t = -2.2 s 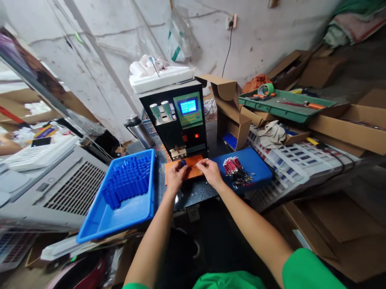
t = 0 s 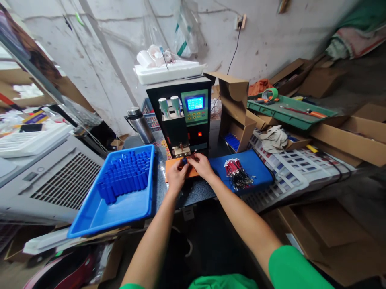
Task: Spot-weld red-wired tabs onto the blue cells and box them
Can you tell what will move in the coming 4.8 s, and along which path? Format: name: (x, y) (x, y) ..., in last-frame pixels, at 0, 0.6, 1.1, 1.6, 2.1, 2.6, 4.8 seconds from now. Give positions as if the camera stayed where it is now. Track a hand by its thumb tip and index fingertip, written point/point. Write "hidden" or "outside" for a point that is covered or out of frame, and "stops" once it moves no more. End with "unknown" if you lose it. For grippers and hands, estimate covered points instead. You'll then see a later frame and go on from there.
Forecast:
red-wired metal tab: (189, 157) (192, 161) (192, 162) (193, 161) (195, 164) (193, 161) (188, 159)
left hand: (188, 164)/(187, 160) (182, 169)/(183, 167) (187, 174)/(189, 175) (185, 173)/(187, 169) (188, 169)/(189, 162) (189, 163)/(188, 162) (187, 165)/(186, 159)

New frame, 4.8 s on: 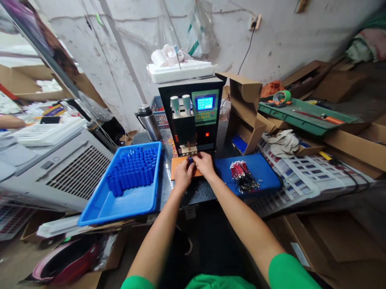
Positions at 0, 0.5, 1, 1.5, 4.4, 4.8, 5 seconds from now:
blue cylindrical cell: (190, 161) (190, 161) (197, 162) (226, 134) hidden hidden hidden
cardboard box with flap lid: (244, 116) (244, 116) (244, 116) (244, 116) (242, 143) (225, 142) (250, 108)
left hand: (193, 163)/(193, 158) (193, 164)/(194, 161) (195, 166)/(194, 160) (194, 164)/(193, 162) (227, 148)/(217, 141) unknown
right hand: (192, 155)/(193, 158) (193, 156)/(193, 159) (195, 163)/(195, 161) (226, 134)/(225, 132) (260, 139)/(258, 135) stops

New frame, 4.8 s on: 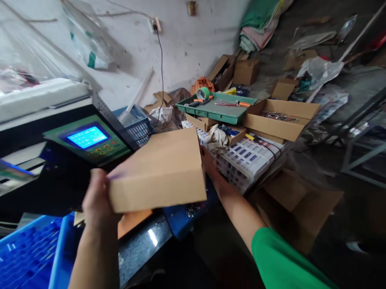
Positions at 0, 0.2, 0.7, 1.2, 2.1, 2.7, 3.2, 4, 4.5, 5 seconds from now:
cardboard box with flap lid: (163, 171) (166, 129) (180, 143) (178, 146) (179, 146) (178, 160) stops
red-wired metal tab: hidden hidden hidden hidden hidden hidden hidden hidden (139, 264) (126, 288)
right hand: (195, 151)/(195, 146) (195, 151)/(195, 146) (196, 151)/(196, 146) (197, 151)/(196, 148) (196, 152)/(197, 146) (208, 151)/(204, 145) (204, 165)/(204, 160) (165, 225)/(166, 224) (126, 262)/(139, 249) (115, 285)/(129, 274)

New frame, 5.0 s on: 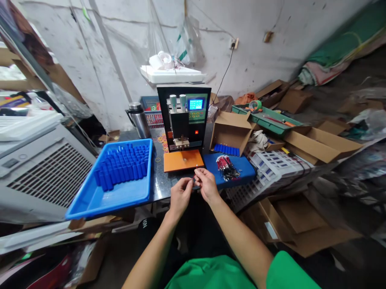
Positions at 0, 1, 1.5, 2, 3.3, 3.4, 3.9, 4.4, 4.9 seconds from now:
red-wired metal tab: (195, 177) (197, 190) (198, 190) (202, 186) (206, 166) (207, 163) (189, 152) (186, 151) (185, 150)
blue cylindrical cell: hidden hidden hidden (146, 152) (183, 154) stops
blue cylindrical cell: hidden hidden hidden (138, 152) (168, 153) stops
left hand: (193, 181)/(194, 182) (111, 188)/(99, 188) (109, 186)/(98, 186) (151, 152)/(147, 151) (187, 157)/(184, 157) (187, 157)/(184, 156) stops
right hand: (195, 170)/(197, 173) (191, 191)/(192, 194) (192, 190)/(194, 194) (200, 186)/(201, 189) (202, 165)/(203, 169) (202, 162)/(202, 165) (189, 149)/(189, 151) (185, 149)/(184, 151) (184, 149)/(184, 151)

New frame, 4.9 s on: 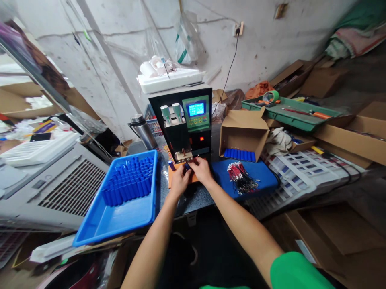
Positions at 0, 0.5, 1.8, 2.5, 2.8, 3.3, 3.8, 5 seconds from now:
red-wired metal tab: (191, 162) (191, 162) (194, 165) (195, 166) (197, 169) (196, 165) (194, 165) (191, 163)
blue cylindrical cell: (186, 166) (187, 166) (189, 167) (189, 167) (191, 174) (189, 166) stops
left hand: (190, 169)/(191, 166) (190, 169)/(191, 166) (189, 177)/(190, 180) (189, 178)/(191, 171) (192, 177)/(193, 166) (194, 168)/(192, 170) (194, 167)/(193, 165) (192, 168)/(192, 164)
right hand: (189, 161)/(189, 163) (190, 162)/(190, 164) (193, 166)/(196, 172) (196, 167)/(197, 170) (198, 164)/(200, 167) (197, 162)/(200, 165) (195, 163)/(199, 166) (190, 162)/(192, 165)

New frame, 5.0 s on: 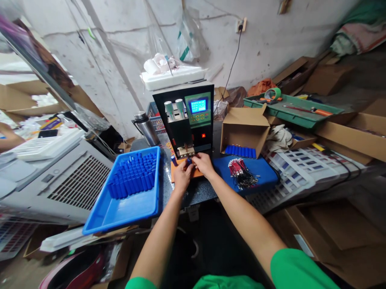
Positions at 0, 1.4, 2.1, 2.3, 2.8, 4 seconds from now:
blue cylindrical cell: (189, 161) (192, 164) (222, 145) (222, 147) (223, 148) hidden
right hand: (192, 157)/(193, 160) (192, 165)/(191, 161) (221, 146)/(220, 143) (222, 148)/(221, 148) (222, 148)/(221, 146) (232, 162)/(231, 163)

